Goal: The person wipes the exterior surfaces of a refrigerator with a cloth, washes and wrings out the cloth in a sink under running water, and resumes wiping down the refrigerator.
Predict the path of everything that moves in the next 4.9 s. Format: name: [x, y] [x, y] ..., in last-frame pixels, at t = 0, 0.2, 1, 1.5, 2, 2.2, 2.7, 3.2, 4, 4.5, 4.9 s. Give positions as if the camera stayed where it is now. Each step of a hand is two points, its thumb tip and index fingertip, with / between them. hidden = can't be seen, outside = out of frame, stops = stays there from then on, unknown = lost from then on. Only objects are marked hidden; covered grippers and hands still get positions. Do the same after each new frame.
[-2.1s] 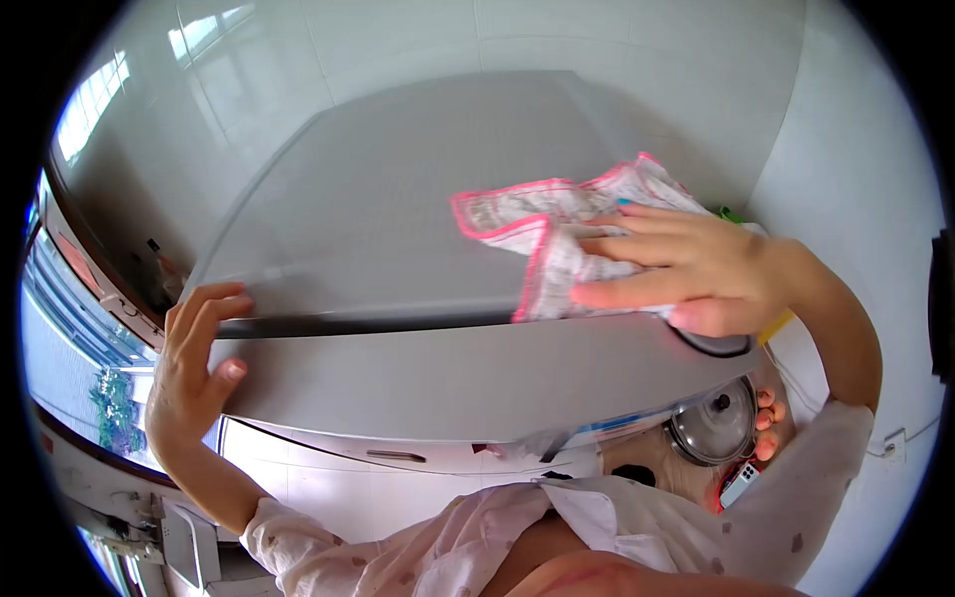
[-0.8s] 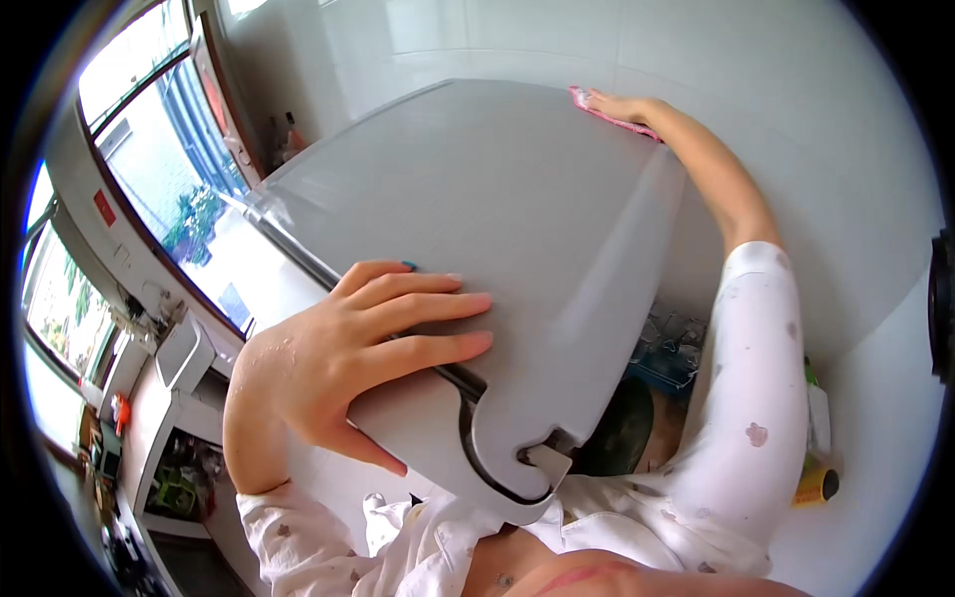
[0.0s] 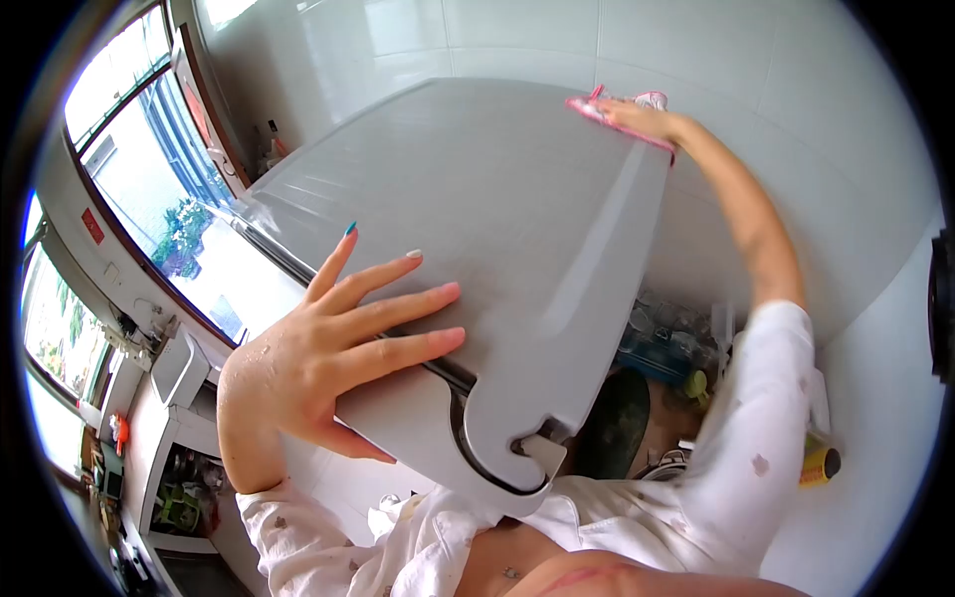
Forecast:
white cloth with pink trim: [619, 113] [608, 110] [641, 123] [658, 136] [576, 425] [555, 442] [643, 295] [475, 325] [263, 237] [362, 338] [255, 324]
left hand: [378, 461]/[440, 337] [376, 454]/[431, 322] [392, 457]/[436, 300] [389, 469]/[429, 284] [382, 443]/[426, 290] [401, 424]/[435, 284] [378, 416]/[427, 299] [188, 230]/[214, 208] [192, 246]/[221, 224] [196, 243]/[221, 218] [194, 239]/[220, 215]
right hand: [602, 125]/[585, 104] [599, 109]/[596, 99] [663, 138]/[645, 123] [675, 123]/[654, 111] [511, 504]/[500, 472] [507, 490]/[499, 465] [598, 342]/[610, 254] [475, 447]/[482, 308] [213, 256]/[239, 215] [349, 418]/[380, 335] [243, 287]/[232, 263]

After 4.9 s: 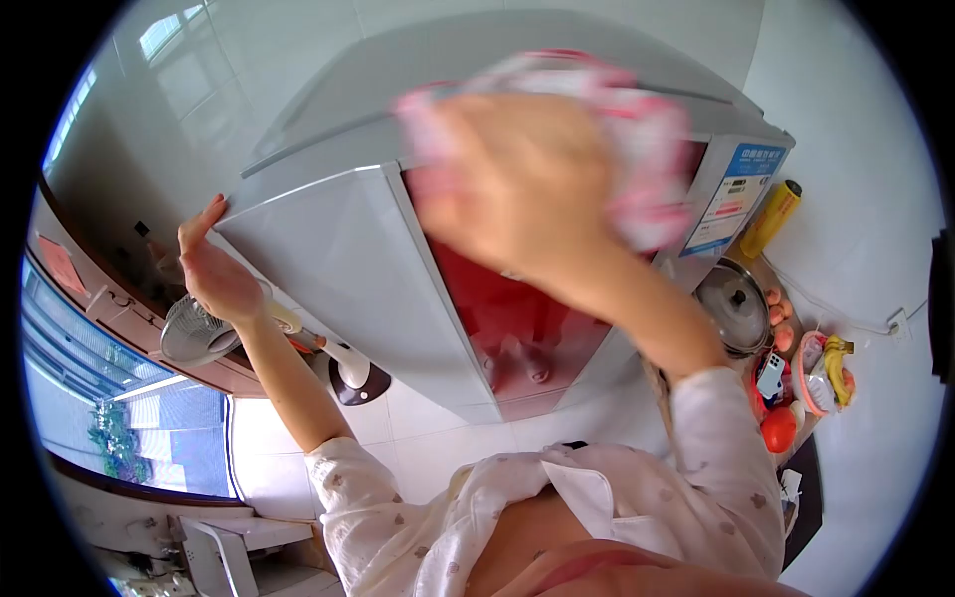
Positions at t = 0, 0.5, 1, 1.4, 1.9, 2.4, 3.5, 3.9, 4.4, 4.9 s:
white cloth with pink trim: [582, 134] [417, 155] [734, 181] [667, 239] [639, 295] [648, 272] [609, 215] [617, 229] [511, 320] [617, 264]
left hand: [179, 264]/[210, 207] [181, 300]/[186, 272] [212, 225]/[219, 193] [214, 225]/[222, 195] [211, 233]/[217, 198] stops
right hand: [438, 160]/[432, 109] [327, 201]/[339, 147] [696, 194]/[733, 171] [597, 251]/[628, 212] [580, 310]/[612, 270] [589, 293]/[619, 255] [526, 243]/[552, 213] [575, 259]/[588, 202] [497, 337]/[497, 318] [562, 296]/[577, 256]

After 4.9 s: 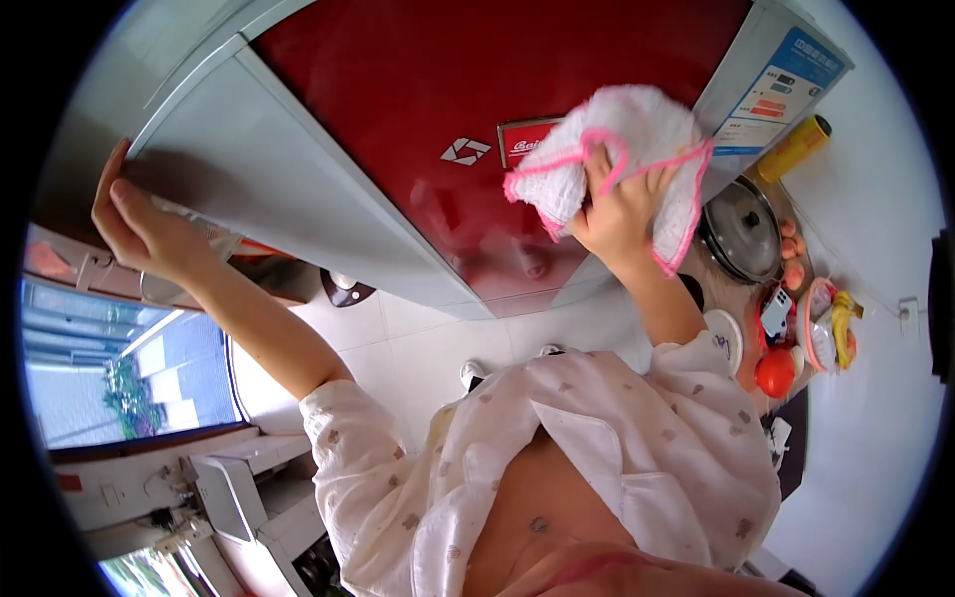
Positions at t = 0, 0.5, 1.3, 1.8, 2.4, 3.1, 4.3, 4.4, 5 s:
white cloth with pink trim: [615, 157] [619, 151] [615, 139] [565, 193] [528, 159] [712, 145] [221, 192] [211, 207] [329, 221]
left hand: [110, 188]/[119, 151] [111, 196]/[117, 152] [120, 191]/[119, 152] [124, 190]/[120, 148] [123, 193]/[115, 153] [131, 193]/[118, 151] [215, 261]/[231, 257] [224, 265]/[241, 262] [301, 289]/[308, 283]
right hand: [542, 191]/[562, 142] [568, 175]/[586, 128] [580, 177]/[549, 134] [532, 214]/[529, 189] [452, 178]/[483, 139] [663, 105]/[670, 108] [207, 236]/[203, 222] [177, 219]/[171, 188] [335, 259]/[289, 245]

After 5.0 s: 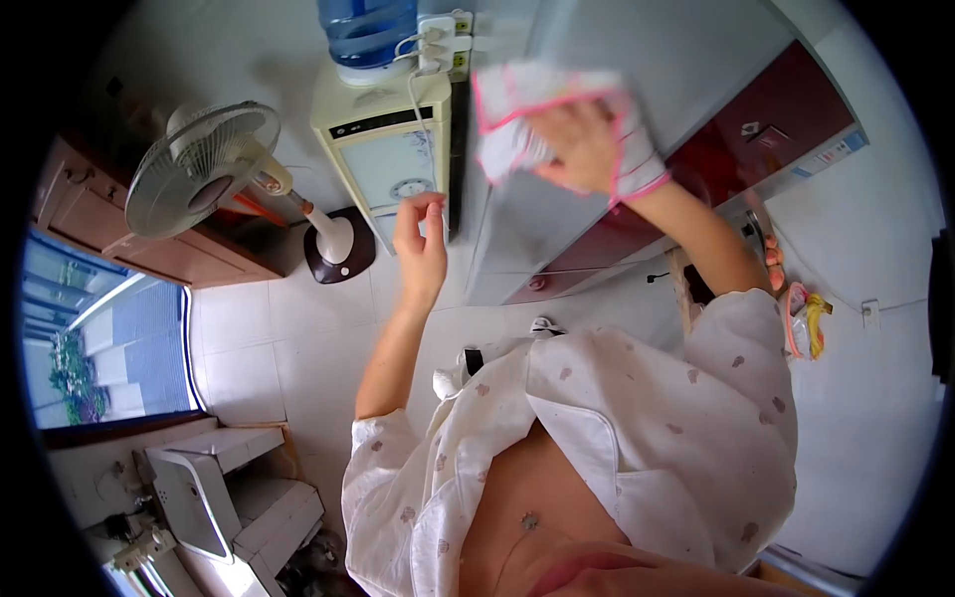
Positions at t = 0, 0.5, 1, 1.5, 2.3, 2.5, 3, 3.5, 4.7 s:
white cloth with pink trim: [560, 127] [625, 72] [556, 211] [668, 117] [593, 248] [596, 237] [636, 245] [720, 197] [583, 237]
left hand: [436, 205]/[442, 201] [626, 73]/[624, 12] [544, 220]/[554, 194] [617, 120]/[630, 85] [467, 237]/[463, 221] [467, 230]/[465, 220] stops
right hand: [524, 172]/[494, 135] [627, 91]/[657, 40] [552, 225]/[569, 207] [641, 101]/[696, 87] [568, 249]/[595, 228] [583, 223]/[615, 206] [638, 238]/[662, 233] [741, 160]/[784, 175] [546, 241]/[557, 225]

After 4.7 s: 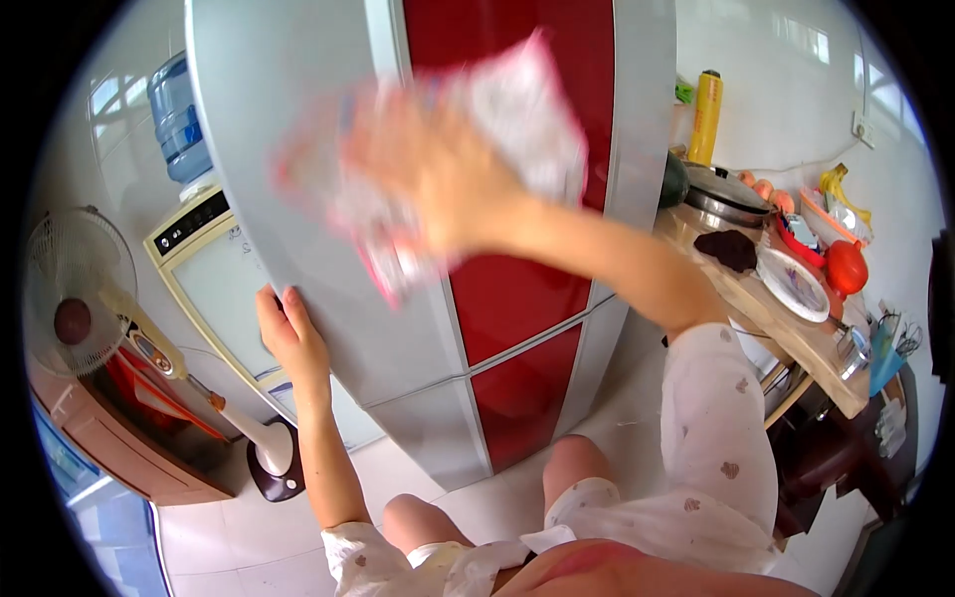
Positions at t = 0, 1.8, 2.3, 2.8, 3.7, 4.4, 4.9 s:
white cloth with pink trim: [440, 157] [296, 312] [364, 392] [403, 208] [465, 204] [484, 86] [580, 302]
left hand: [282, 290]/[284, 289] [383, 419]/[365, 412] [394, 418]/[376, 411] [391, 420]/[375, 412] [388, 419]/[375, 415] stops
right hand: [384, 220]/[358, 140] [299, 345]/[291, 325] [348, 408]/[354, 393] [306, 165]/[282, 90] [428, 238]/[431, 165] [453, 13]/outside [564, 277]/[572, 273]

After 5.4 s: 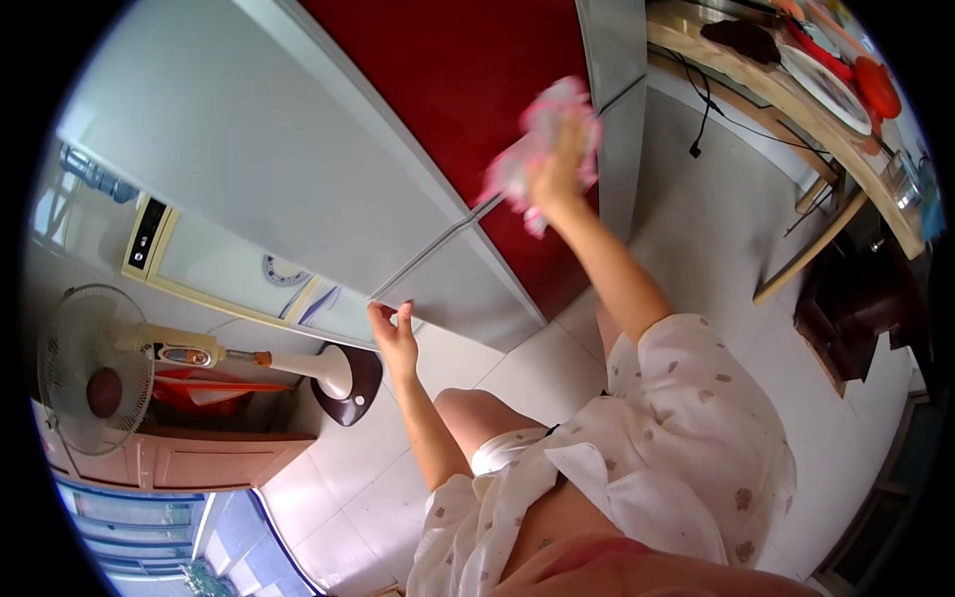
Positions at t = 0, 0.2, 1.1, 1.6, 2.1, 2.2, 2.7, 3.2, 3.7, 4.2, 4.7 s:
white cloth with pink trim: [545, 152] [611, 121] [631, 191] [598, 169] [593, 281] [595, 281] [522, 197] [551, 168] [477, 212] [581, 277] [506, 218]
left hand: [404, 302]/[389, 307] [403, 303]/[390, 307] [393, 312]/[372, 300] [398, 311]/[363, 294] [390, 320]/[356, 301] [388, 320]/[360, 304] [402, 302]/[382, 290] stops
right hand: [509, 148]/[538, 114] [608, 90]/[626, 83] [634, 165]/[627, 166] [589, 144]/[602, 140] [613, 253]/[602, 252] [611, 253]/[596, 254] [479, 195]/[519, 158] [521, 163]/[544, 129] [434, 238]/[460, 199] [580, 249]/[584, 249] [464, 248]/[503, 204]

